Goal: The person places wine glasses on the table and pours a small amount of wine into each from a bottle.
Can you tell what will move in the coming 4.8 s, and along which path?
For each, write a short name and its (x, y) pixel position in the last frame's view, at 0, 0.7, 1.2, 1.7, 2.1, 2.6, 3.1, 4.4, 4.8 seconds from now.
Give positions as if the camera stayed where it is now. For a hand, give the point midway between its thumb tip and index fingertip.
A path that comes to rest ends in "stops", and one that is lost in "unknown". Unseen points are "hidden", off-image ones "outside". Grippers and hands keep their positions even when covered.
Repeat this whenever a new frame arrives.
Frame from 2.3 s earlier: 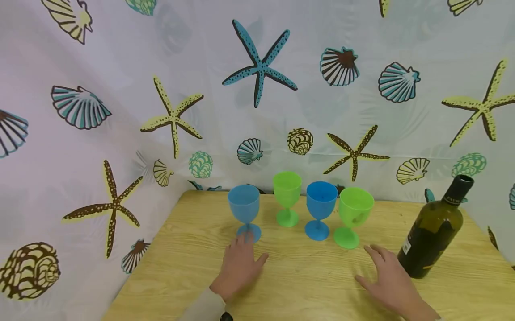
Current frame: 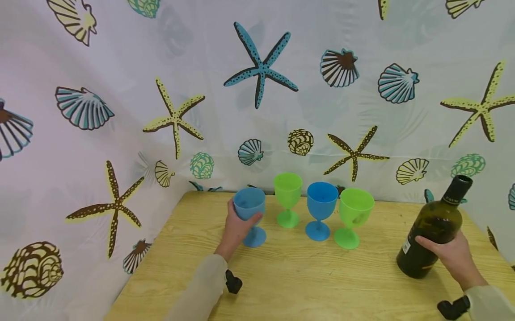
light blue plastic goblet: (251, 213) (266, 221) (276, 227) (284, 233) (292, 236) (301, 240) (308, 243) (316, 248) (317, 247)
dark green wine bottle: (430, 234) (427, 237) (419, 241) (410, 242) (402, 245) (389, 246) (387, 244) (397, 240) (399, 238)
left hand: (237, 199) (251, 205) (260, 209) (267, 215) (274, 216) (279, 219) (285, 223) (290, 228) (291, 228)
right hand: (394, 215) (389, 220) (381, 225) (372, 228) (365, 234) (353, 235) (356, 236) (361, 232) (363, 230)

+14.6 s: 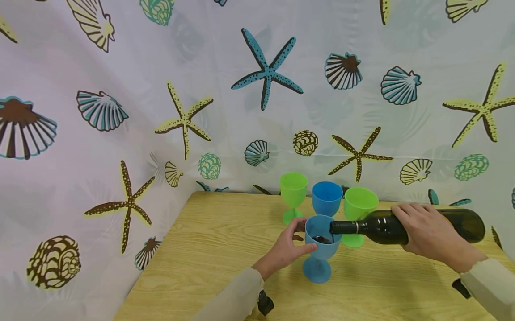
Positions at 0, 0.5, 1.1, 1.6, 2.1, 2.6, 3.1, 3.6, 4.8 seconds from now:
light blue plastic goblet: (322, 246) (322, 246) (322, 246) (322, 246) (322, 246) (322, 246) (321, 246) (320, 246) (284, 230)
dark green wine bottle: (406, 227) (404, 230) (401, 238) (398, 244) (399, 246) (400, 246) (402, 242) (409, 237) (421, 239)
left hand: (294, 223) (294, 223) (295, 223) (294, 222) (294, 222) (296, 223) (299, 224) (298, 224) (265, 212)
right hand: (368, 222) (367, 224) (364, 230) (362, 235) (363, 237) (366, 238) (369, 233) (375, 227) (385, 225)

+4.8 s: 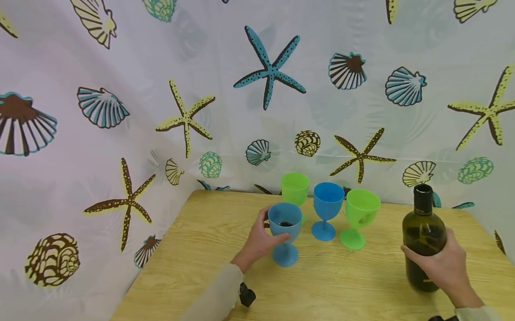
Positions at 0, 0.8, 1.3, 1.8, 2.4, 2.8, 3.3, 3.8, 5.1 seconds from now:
light blue plastic goblet: (285, 231) (254, 217) (243, 209) (236, 204) (237, 206) stops
left hand: (266, 213) (238, 202) (228, 193) (223, 189) (223, 191) (223, 191) (221, 190) (234, 189) (272, 187)

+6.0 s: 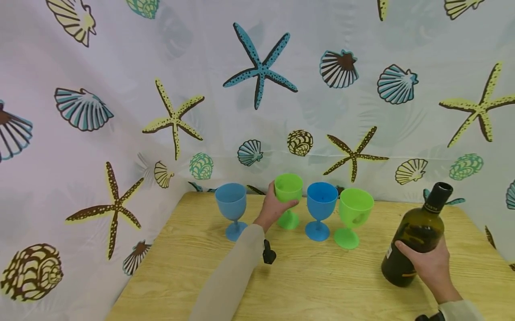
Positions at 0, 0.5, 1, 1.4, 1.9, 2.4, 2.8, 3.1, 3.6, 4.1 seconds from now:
green plastic goblet: (289, 199) (285, 205) (289, 218) (292, 227) (301, 239) (307, 247) (311, 252) stops
dark green wine bottle: (414, 241) (415, 240) (405, 241) (401, 240) (393, 241) (387, 246) (389, 247) (390, 247) (392, 244) (394, 242)
left hand: (271, 186) (268, 192) (272, 204) (274, 212) (279, 222) (285, 228) (289, 231) stops
right hand: (382, 222) (382, 222) (372, 227) (368, 228) (359, 232) (356, 236) (354, 238) (356, 238) (359, 235) (361, 233)

